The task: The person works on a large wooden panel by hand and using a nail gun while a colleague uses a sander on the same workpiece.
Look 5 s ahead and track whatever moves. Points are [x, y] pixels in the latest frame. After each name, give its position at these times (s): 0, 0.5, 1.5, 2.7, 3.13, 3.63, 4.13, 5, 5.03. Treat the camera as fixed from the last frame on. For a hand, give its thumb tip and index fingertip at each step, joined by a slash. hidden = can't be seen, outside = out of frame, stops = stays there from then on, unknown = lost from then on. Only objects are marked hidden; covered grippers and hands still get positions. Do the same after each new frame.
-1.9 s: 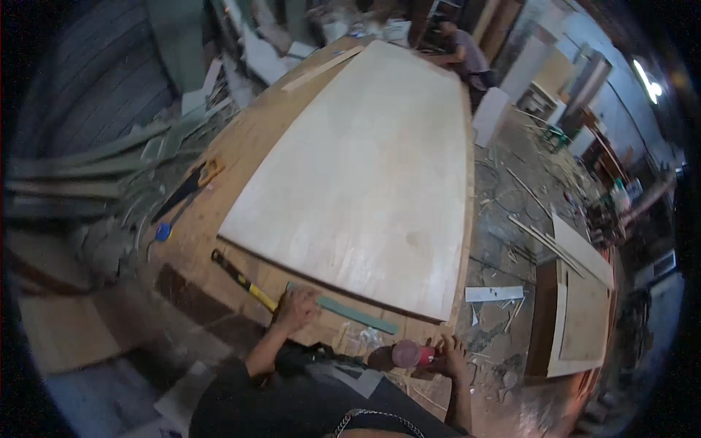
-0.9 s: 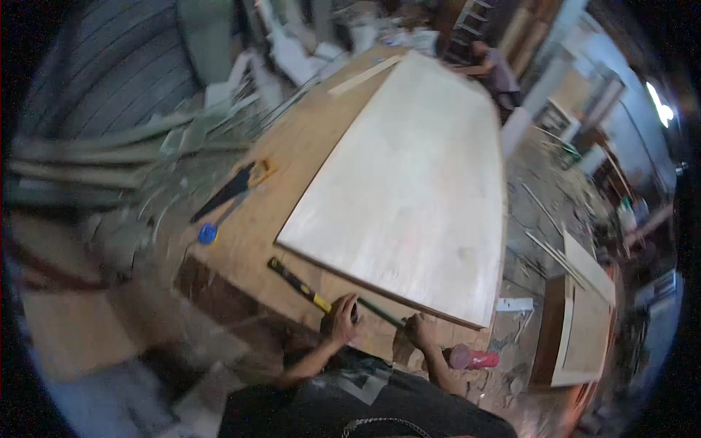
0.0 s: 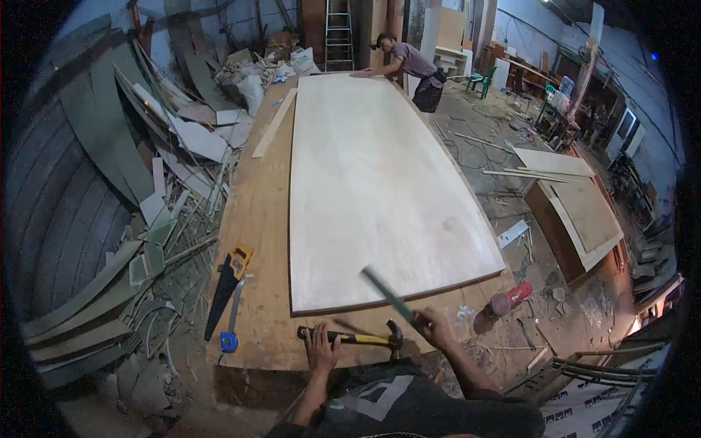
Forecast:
long green sanding stick: [395, 301] [377, 339] [380, 338] [405, 345] [403, 346] [398, 347] [382, 335] [468, 239] [471, 242]
left hand: [338, 335]/[325, 321] [352, 329]/[341, 321] [364, 327]/[361, 326] [371, 327]/[366, 329] [367, 326]/[361, 330] [365, 331]/[355, 326] [356, 322]/[348, 324] [360, 322]/[344, 316] [359, 323]/[343, 316]
right hand: [419, 317]/[417, 309] [382, 338]/[373, 331] [382, 351]/[369, 335] [394, 345]/[385, 337] [386, 348]/[383, 336] [381, 349]/[378, 336] [398, 334]/[392, 320] [463, 285]/[461, 286] [463, 286]/[462, 286]

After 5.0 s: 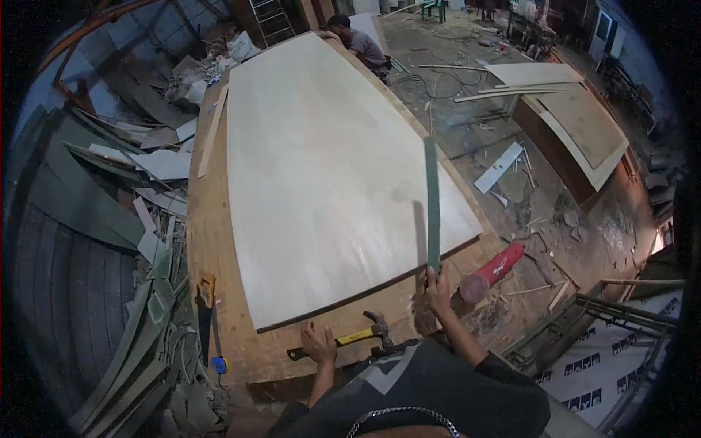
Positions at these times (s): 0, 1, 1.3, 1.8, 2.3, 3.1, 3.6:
long green sanding stick: [433, 210] [355, 337] [347, 339] [346, 337] [350, 334] [329, 338] [329, 338]
left hand: [327, 323]/[312, 319] [291, 340]/[289, 338] [285, 343]/[281, 339] [296, 340]/[288, 339] [300, 337]/[288, 335] [462, 345]/[463, 337] [549, 301]/[547, 294]
right hand: [430, 268]/[431, 267] [414, 326]/[408, 319] [402, 327]/[397, 319] [393, 319]/[396, 311] [396, 323]/[402, 303] [461, 403]/[461, 403] [560, 368]/[555, 373]

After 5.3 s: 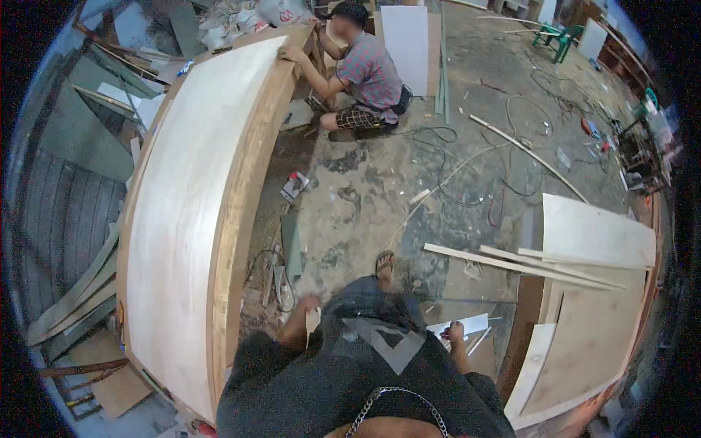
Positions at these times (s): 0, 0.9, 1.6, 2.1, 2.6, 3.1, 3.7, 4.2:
left hand: [318, 293]/[316, 287] [408, 183]/[403, 189] [441, 48]/[437, 50] [455, 90]/[453, 95] [453, 72]/[449, 77] [462, 89]/[463, 92] [464, 95]/[458, 97] [470, 101]/[468, 101]
right hand: [451, 315]/[448, 323] [548, 160]/[548, 164] [524, 116]/[525, 121] [506, 53]/[507, 57] [463, 58]/[461, 58] [475, 54]/[475, 56] [472, 62]/[474, 67] [471, 56]/[469, 59]

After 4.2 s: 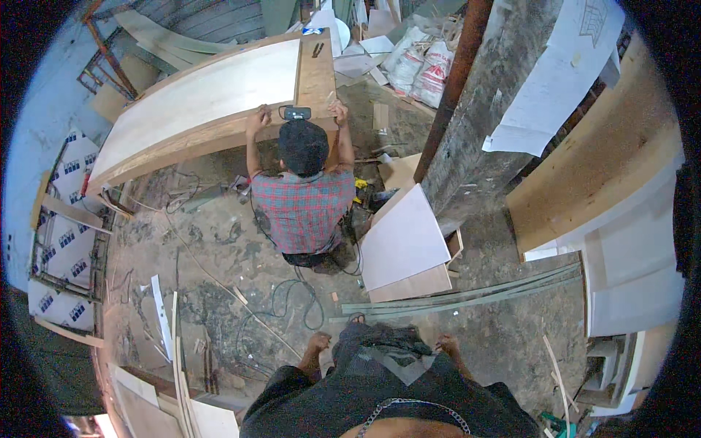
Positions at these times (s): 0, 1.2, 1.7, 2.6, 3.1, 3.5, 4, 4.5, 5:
left hand: [330, 336]/[334, 334] [368, 297]/[365, 299] [459, 283]/[460, 283] [469, 165]/[464, 166] [400, 96]/[399, 98] [323, 81]/[316, 87] [301, 94]/[284, 94] [303, 96]/[290, 101] [304, 96]/[293, 101]
right hand: [438, 337]/[436, 334] [460, 381]/[459, 383] [512, 366]/[508, 366] [537, 225]/[537, 225] [509, 136]/[506, 140] [490, 46]/[490, 45] [426, 77]/[427, 80] [360, 67]/[364, 69] [329, 77]/[330, 84]

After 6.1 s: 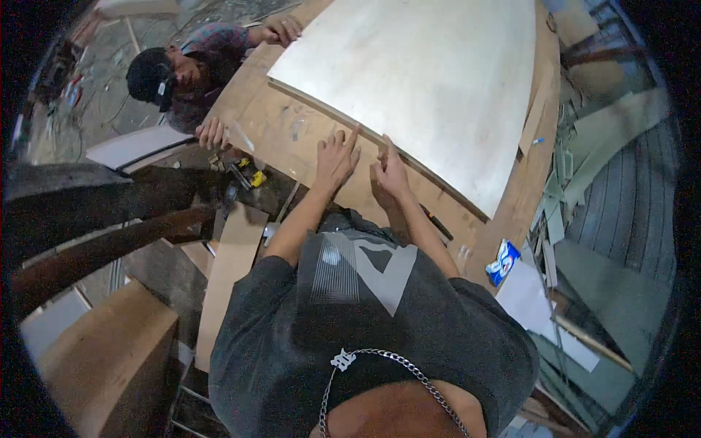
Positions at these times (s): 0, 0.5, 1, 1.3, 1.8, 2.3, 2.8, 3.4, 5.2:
left hand: [359, 145]/[358, 121] [359, 145]/[356, 122] [359, 145]/[357, 122] [360, 133]/[353, 118] [362, 137]/[353, 125] [350, 127]/[346, 115] [348, 132]/[347, 120] [342, 130]/[341, 119] [315, 118]/[320, 113]
right hand: [377, 159]/[390, 129] [365, 159]/[373, 129] [374, 154]/[374, 139] [398, 148]/[391, 148] [397, 147]/[393, 148] [386, 143]/[380, 141] [384, 146]/[377, 145] [386, 147]/[376, 144] [456, 208]/[464, 205]

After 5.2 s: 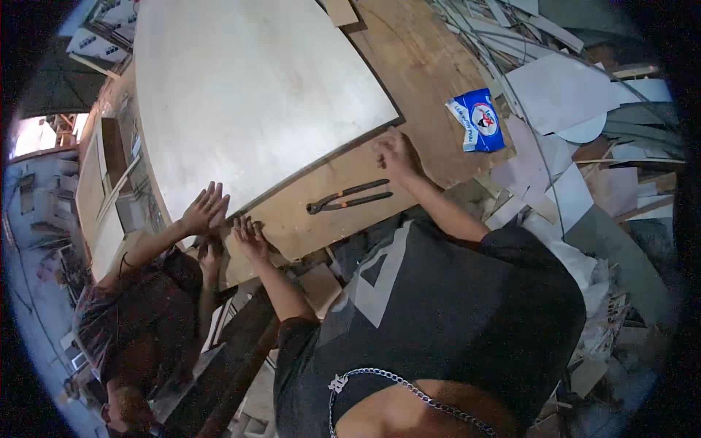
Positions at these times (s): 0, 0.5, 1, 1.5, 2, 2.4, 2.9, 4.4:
left hand: [233, 230]/[236, 218] [279, 235]/[275, 232] [282, 225]/[280, 223] [287, 220]/[283, 223] stops
right hand: [376, 142]/[385, 124] [358, 159]/[372, 127] [356, 164]/[362, 131] [403, 130]/[392, 118] [405, 133]/[389, 120] [399, 137]/[381, 127] [386, 145]/[366, 135] [358, 161]/[334, 150]

